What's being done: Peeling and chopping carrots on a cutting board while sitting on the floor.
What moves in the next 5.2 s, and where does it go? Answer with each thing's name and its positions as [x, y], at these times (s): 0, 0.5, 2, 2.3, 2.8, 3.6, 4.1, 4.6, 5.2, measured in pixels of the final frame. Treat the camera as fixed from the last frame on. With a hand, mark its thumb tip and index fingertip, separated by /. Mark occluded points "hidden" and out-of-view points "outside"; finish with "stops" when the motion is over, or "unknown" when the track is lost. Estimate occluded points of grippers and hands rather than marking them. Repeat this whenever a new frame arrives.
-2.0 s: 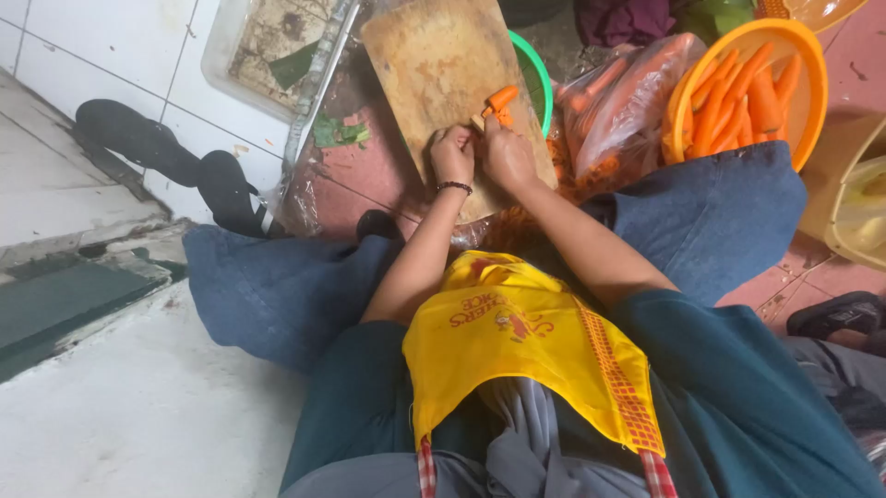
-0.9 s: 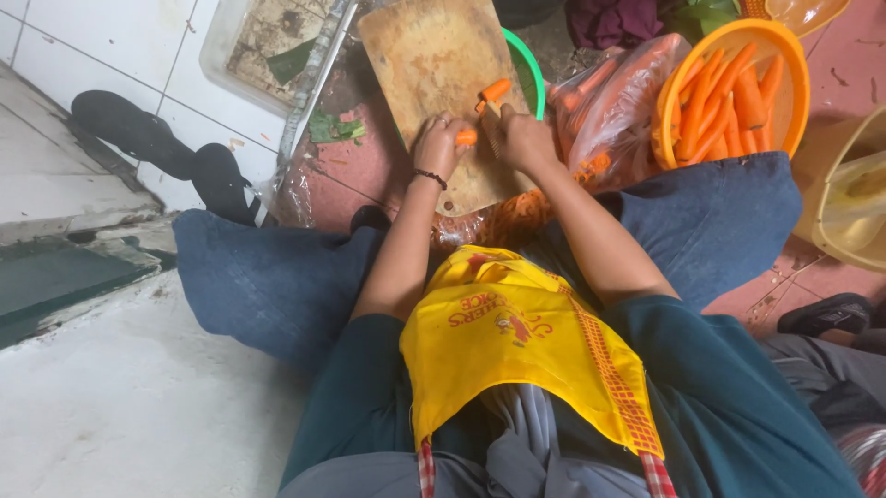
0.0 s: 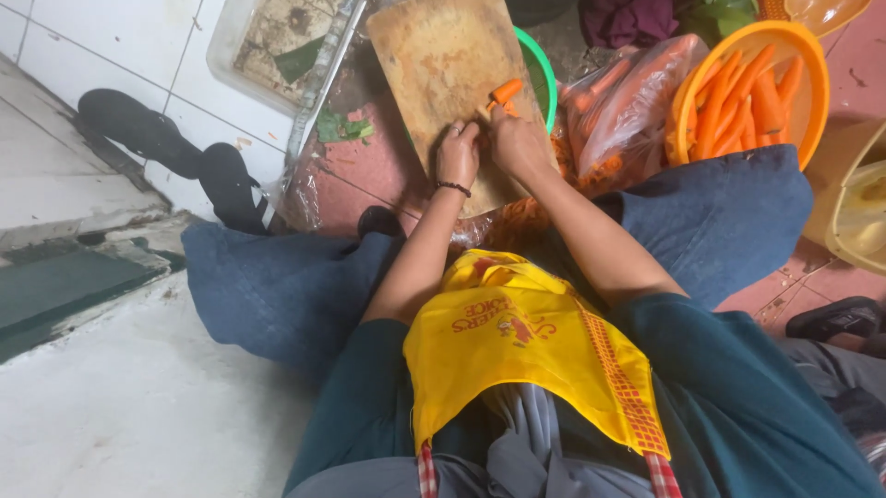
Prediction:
wooden cutting board: [455, 91] [455, 91] [455, 91] [442, 105] [449, 109] [445, 119] [448, 123] [442, 95] [439, 89]
wooden-handled chopping blade: [486, 119] [478, 131] [515, 139] [509, 144] [509, 145] [505, 156] [508, 160] [511, 133] [469, 127]
bunch of cut carrot pieces: [480, 138] [490, 139] [490, 139] [490, 139] [476, 158] [468, 167] [469, 166] [467, 144] [522, 102]
short carrot chunk: [507, 91] [507, 91] [406, 97] [378, 132] hidden hidden hidden [375, 154] [374, 145]
left hand: [472, 142]/[476, 133] [470, 141]/[473, 134] [406, 88]/[394, 78] [372, 122]/[364, 119] [380, 125]/[383, 130] [377, 142]/[381, 147] [383, 140]/[384, 147] [393, 118]/[382, 126] [390, 118]/[385, 124]
right hand: [495, 129]/[501, 120] [485, 139]/[493, 128] [519, 135]/[529, 120] [512, 141]/[523, 129] [513, 143]/[522, 128] [507, 157]/[517, 139] [509, 161]/[520, 143] [515, 136]/[523, 127] [470, 137]/[479, 128]

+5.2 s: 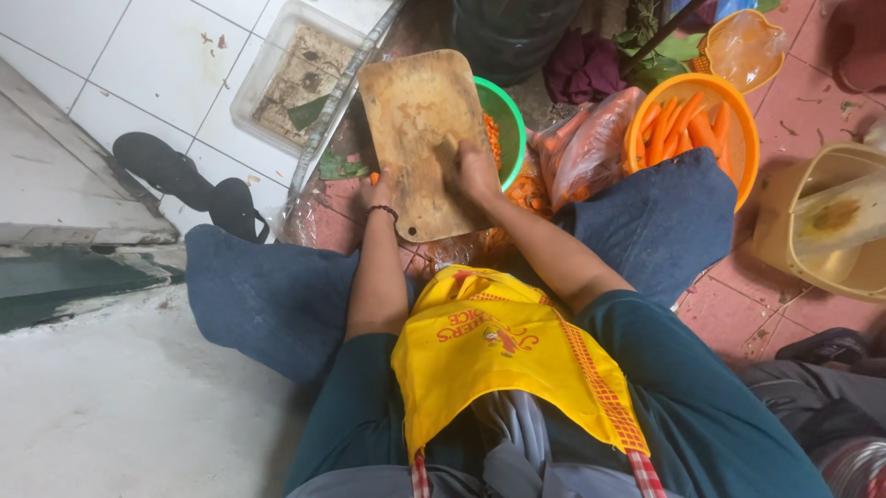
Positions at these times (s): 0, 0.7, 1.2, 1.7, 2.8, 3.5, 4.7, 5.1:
wooden-handled chopping blade: [451, 158] [485, 140] [469, 161] [461, 160] [457, 167] [479, 153] [455, 167] [448, 171]
short carrot chunk: [374, 178] [381, 186] [456, 184] [458, 182] hidden [462, 173] [446, 182] [450, 182]
left hand: [387, 165]/[383, 171] [395, 173]/[389, 182] [442, 181]/[458, 170] [456, 175]/[450, 170] [452, 180]/[451, 172] [463, 182]/[452, 167] [449, 184]/[445, 174] [441, 177]/[443, 169]
right hand: [452, 166]/[459, 159] [488, 142]/[499, 135] [472, 165]/[482, 157] [466, 167]/[472, 157] [464, 174]/[469, 163] [484, 159]/[492, 150] [460, 175]/[469, 166] [456, 173]/[461, 164]

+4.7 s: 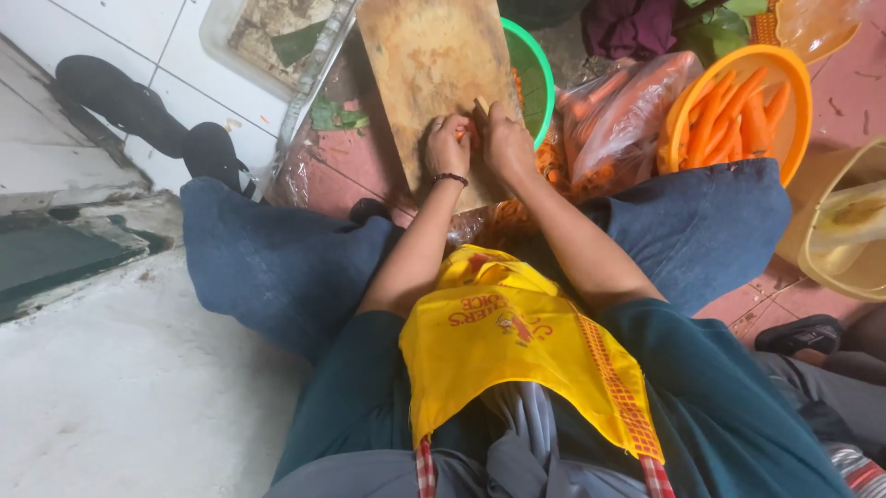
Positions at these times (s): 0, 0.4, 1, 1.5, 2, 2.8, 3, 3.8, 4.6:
wooden-handled chopping blade: [480, 118] [471, 120] [509, 111] [499, 113] [490, 111] [484, 120] [477, 125] [478, 119] [470, 120]
short carrot chunk: [465, 133] [469, 132] [474, 130] [483, 130] [484, 130] [476, 137] hidden hidden [470, 104]
left hand: [468, 134]/[466, 123] [459, 124]/[463, 115] [463, 141]/[477, 113] [482, 146]/[480, 116] [482, 148]/[482, 121] [474, 141]/[476, 124] [473, 138]/[472, 117] [467, 134]/[466, 123] [432, 127]/[426, 104]
right hand: [485, 128]/[497, 118] [480, 125]/[488, 114] [515, 118]/[527, 108] [505, 121]/[512, 113] [502, 125]/[504, 109] [493, 128]/[498, 117] [485, 135]/[491, 119] [488, 129]/[495, 117] [480, 129]/[488, 111]

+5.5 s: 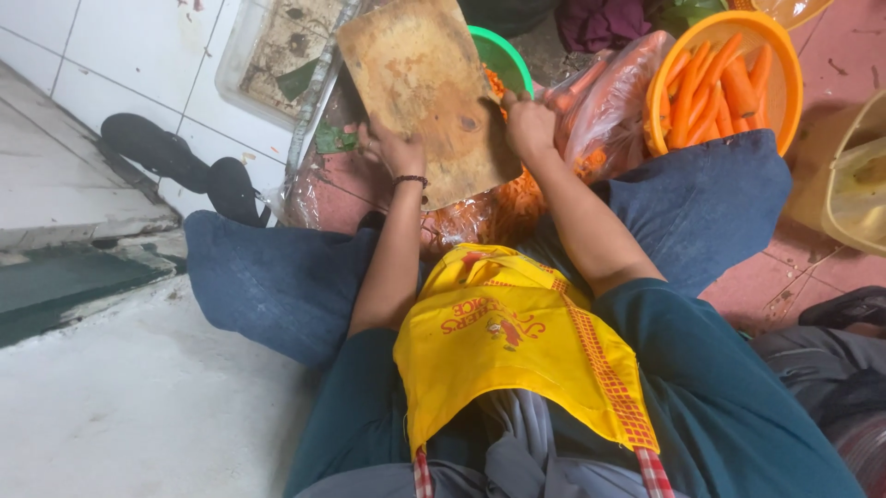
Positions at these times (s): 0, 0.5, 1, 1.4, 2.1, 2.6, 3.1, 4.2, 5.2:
wooden-handled chopping blade: [500, 122] [514, 113] [538, 122] [533, 111] [686, 100] [687, 113] [527, 104] [479, 126] [437, 121]
long peeled carrot: hidden hidden hidden hidden hidden hidden [469, 124] [426, 152] [432, 132]
left hand: [414, 137]/[371, 115] [607, 327]/[626, 271] unknown
right hand: [517, 111]/[511, 103] [522, 111]/[526, 107] [549, 123]/[556, 122] [544, 112]/[550, 99] [696, 94]/[717, 93] [674, 122]/[693, 110] [519, 120]/[526, 107] [487, 135]/[498, 116] [454, 135]/[452, 117]

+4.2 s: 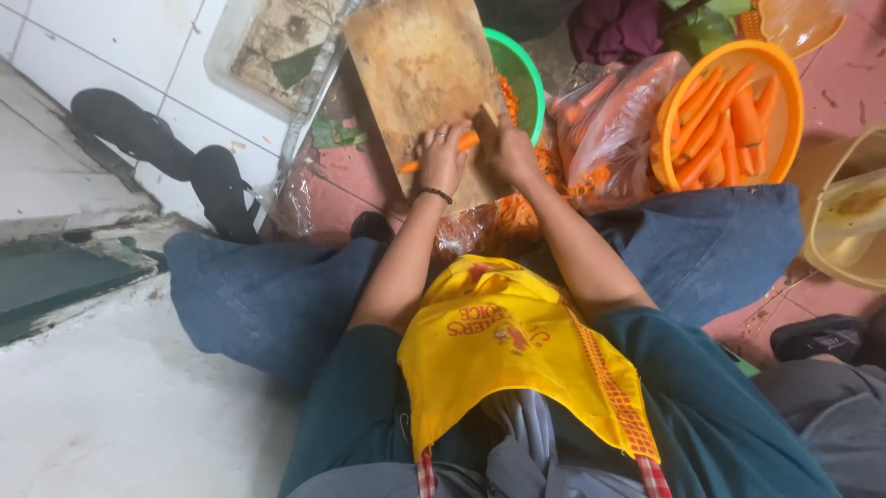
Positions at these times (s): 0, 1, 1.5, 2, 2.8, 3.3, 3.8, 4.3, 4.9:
wooden-handled chopping blade: [486, 129] [446, 120] [464, 118] [461, 120] [454, 118] [467, 117] [461, 123] [466, 131] [461, 135]
long peeled carrot: [440, 152] [446, 132] [450, 144] [481, 107] stops
left hand: [466, 147]/[470, 121] [442, 151]/[445, 128] [447, 154]/[458, 140] [455, 139]/[449, 126] [455, 139]/[452, 126] [460, 140]/[453, 127] [455, 139]/[454, 130] stops
right hand: [494, 139]/[506, 120] [462, 135]/[461, 118] [469, 135]/[477, 118] [468, 131]/[479, 125] [460, 132]/[469, 121] [472, 131]/[482, 120] [468, 130]/[477, 122] [467, 138]/[477, 127] [466, 141]/[475, 133]

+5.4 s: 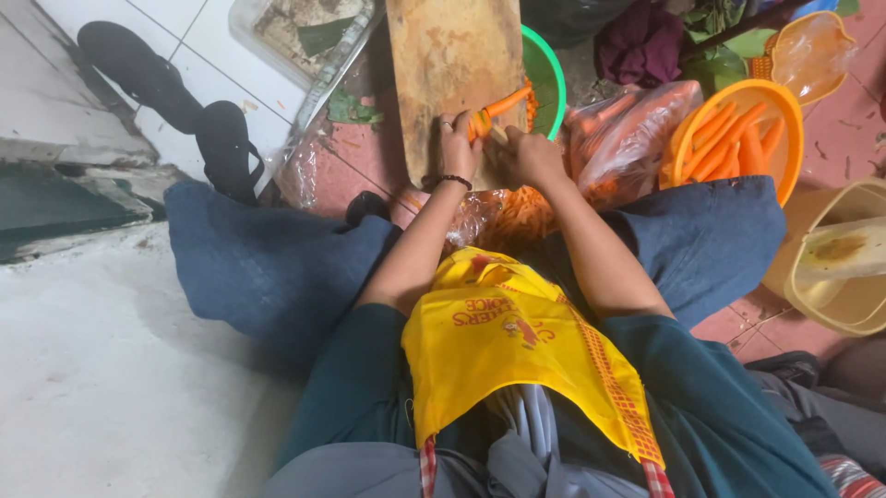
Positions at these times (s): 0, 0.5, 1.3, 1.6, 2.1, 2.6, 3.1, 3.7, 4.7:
wooden-handled chopping blade: [496, 140] [490, 136] [499, 125] [498, 126] [489, 126] [476, 122] [491, 121] [490, 129] [510, 120]
left hand: [477, 138]/[471, 109] [466, 136]/[462, 111] [463, 135]/[459, 129] [462, 142]/[460, 131] [468, 151]/[477, 134] [463, 147]/[472, 132] [479, 145]/[487, 135] [476, 147]/[482, 143] [479, 135]/[480, 134]
right hand: [497, 141]/[513, 136] [493, 140]/[506, 132] [498, 129]/[513, 127] [498, 132]/[510, 128] [495, 139]/[502, 128] [485, 136]/[491, 126] [506, 137]/[509, 129] [500, 143]/[504, 135] [512, 135]/[522, 125]

